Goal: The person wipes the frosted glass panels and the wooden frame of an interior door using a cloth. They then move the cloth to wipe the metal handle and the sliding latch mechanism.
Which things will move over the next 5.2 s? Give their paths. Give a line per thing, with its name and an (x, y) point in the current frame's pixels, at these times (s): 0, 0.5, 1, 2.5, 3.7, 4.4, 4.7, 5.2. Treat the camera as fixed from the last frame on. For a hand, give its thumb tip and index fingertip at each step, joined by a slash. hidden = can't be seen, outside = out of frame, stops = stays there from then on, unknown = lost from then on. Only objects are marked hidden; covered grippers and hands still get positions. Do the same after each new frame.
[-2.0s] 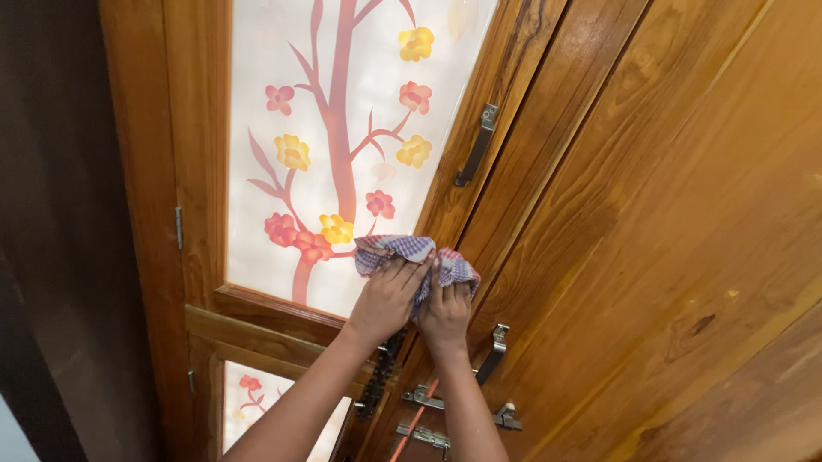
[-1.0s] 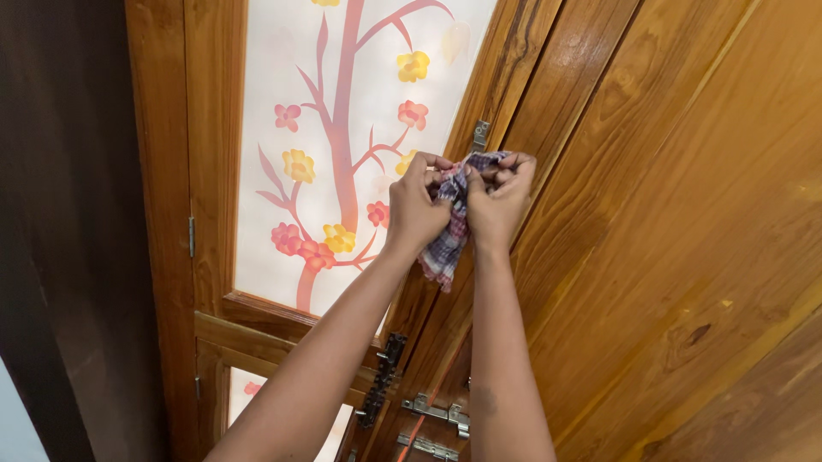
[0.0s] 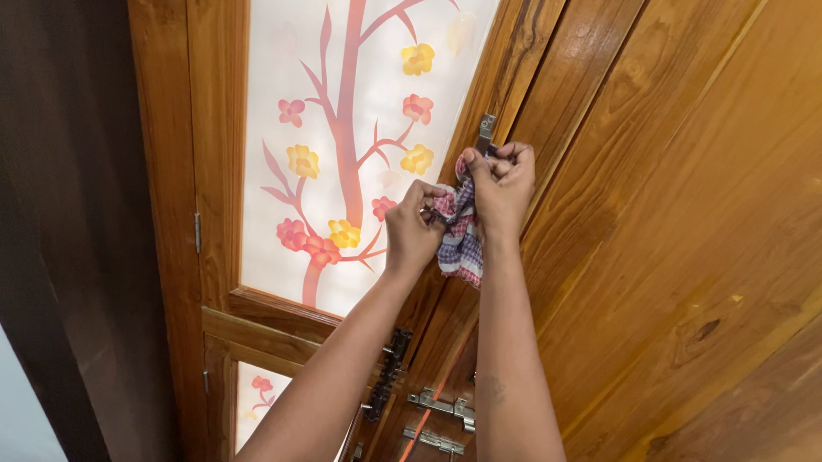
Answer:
purple, red and white checkered cloth: (460, 223) (470, 218) (464, 206) (402, 231) (287, 195) (297, 251) (291, 286) (346, 338)
left hand: (436, 218)/(439, 194) (437, 229)/(442, 204) (436, 227)/(440, 201) (359, 268)/(374, 230) (268, 255)/(236, 218) (267, 260)/(248, 221) stops
right hand: (471, 149)/(500, 150) (500, 202)/(517, 157) (497, 150)/(527, 130) (375, 256)/(395, 219) (298, 222)/(276, 222) (282, 271)/(287, 254) (277, 313)/(276, 286) (341, 363)/(341, 339)

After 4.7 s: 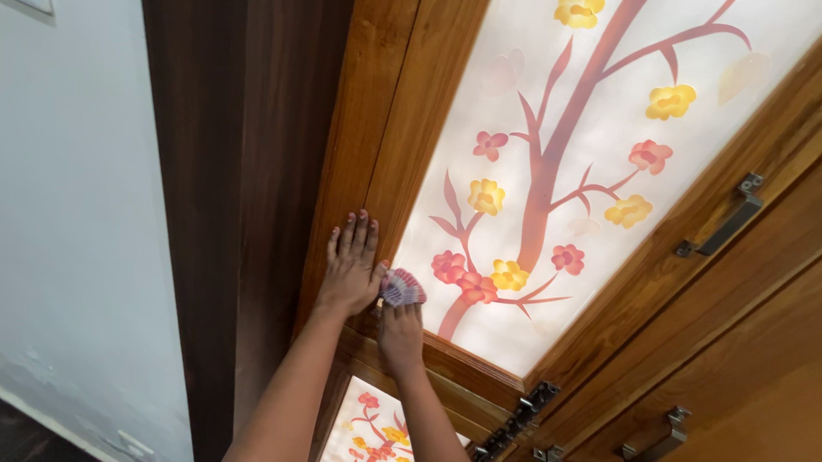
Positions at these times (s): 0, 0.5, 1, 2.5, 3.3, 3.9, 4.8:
purple, red and white checkered cloth: (402, 289) (444, 347) (400, 325) (391, 355) (411, 200) (444, 100) (462, 24)
left hand: (384, 262)/(371, 219) (386, 263)/(373, 219) (383, 261)/(370, 216) (386, 265)/(372, 222) (368, 218)/(375, 196) (417, 116)/(412, 67) (439, 79)/(426, 17)
right hand: (385, 315)/(388, 287) (435, 371)/(439, 347) (388, 347)/(393, 324) (395, 376)/(390, 351) (427, 219)/(438, 193) (422, 131)/(424, 80) (438, 75)/(439, 15)

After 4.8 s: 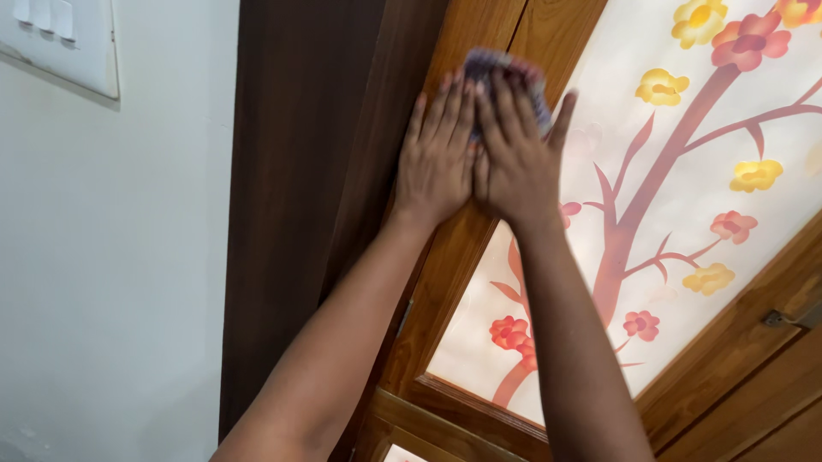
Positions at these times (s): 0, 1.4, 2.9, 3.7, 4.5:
purple, red and white checkered cloth: (501, 92) (532, 130) (458, 275) (440, 328) (432, 372)
left hand: (475, 140)/(465, 84) (523, 153)/(529, 93) (450, 290)/(461, 250) (419, 358)/(433, 319) (403, 406)/(420, 367)
right hand: (477, 138)/(481, 85) (525, 152)/(556, 106) (455, 292)/(470, 256) (432, 355)/(441, 321) (425, 404)/(430, 367)

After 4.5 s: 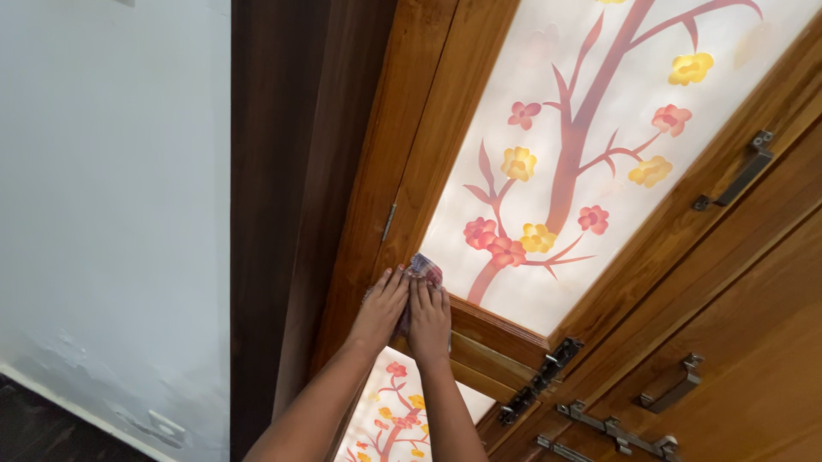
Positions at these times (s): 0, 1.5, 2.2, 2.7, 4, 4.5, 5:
purple, red and white checkered cloth: (419, 282) (483, 332) (516, 352) (417, 339) (453, 366) (487, 389) (442, 377)
left hand: (395, 311)/(408, 279) (471, 370)/(476, 314) (489, 361)/(506, 328) (389, 350)/(401, 312) (453, 383)/(462, 339) (475, 411)/(492, 366) (414, 387)/(432, 356)
right hand: (413, 309)/(416, 277) (478, 347)/(485, 316) (491, 363)/(511, 333) (419, 353)/(420, 320) (458, 384)/(468, 350) (500, 405)/(504, 370) (456, 395)/(453, 360)

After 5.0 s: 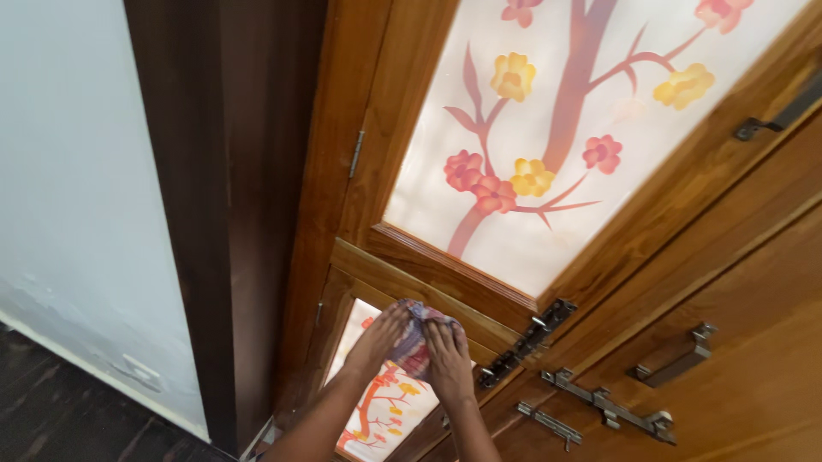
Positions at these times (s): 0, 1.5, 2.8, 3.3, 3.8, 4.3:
purple, red and white checkered cloth: (417, 338) (327, 293) (338, 296) (370, 286) (422, 190) (397, 233)
left hand: (389, 347)/(409, 317) (300, 319)/(307, 263) (308, 295)/(309, 261) (353, 284)/(355, 269) (389, 205)/(400, 168) (380, 250)/(387, 226)
right hand: (430, 356)/(429, 321) (342, 292)/(323, 262) (357, 291)/(347, 270) (417, 261)/(419, 252) (430, 211)/(438, 171) (406, 248)/(407, 215)

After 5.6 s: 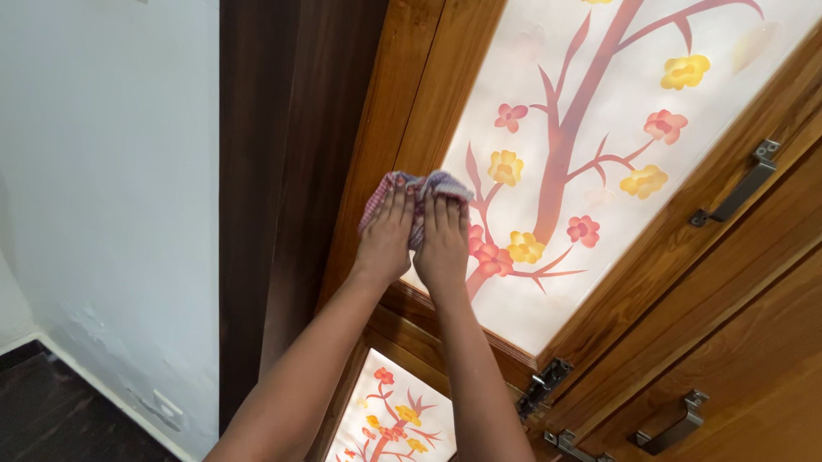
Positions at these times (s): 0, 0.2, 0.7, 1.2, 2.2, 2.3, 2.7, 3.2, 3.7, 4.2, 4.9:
purple, red and white checkered cloth: (417, 204) (404, 224) (413, 268) (440, 166) (432, 129) (429, 145) (435, 149) (473, 27) (445, 119) (421, 200) (639, 242)
left hand: (404, 232)/(407, 191) (387, 252)/(394, 210) (381, 256)/(389, 252) (429, 199)/(417, 152) (415, 177)/(406, 133) (413, 191)/(405, 149) (418, 185)/(407, 142) (443, 79)/(439, 18) (417, 154)/(415, 107) (401, 231)/(402, 188) (606, 232)/(617, 212)
right hand: (424, 225)/(430, 195) (417, 253)/(419, 217) (431, 256)/(427, 245) (434, 185)/(439, 147) (421, 147)/(425, 115) (419, 164)/(423, 133) (425, 165)/(429, 134) (457, 53)/(479, 11) (430, 143)/(448, 115) (419, 231)/(428, 203) (648, 257)/(680, 247)

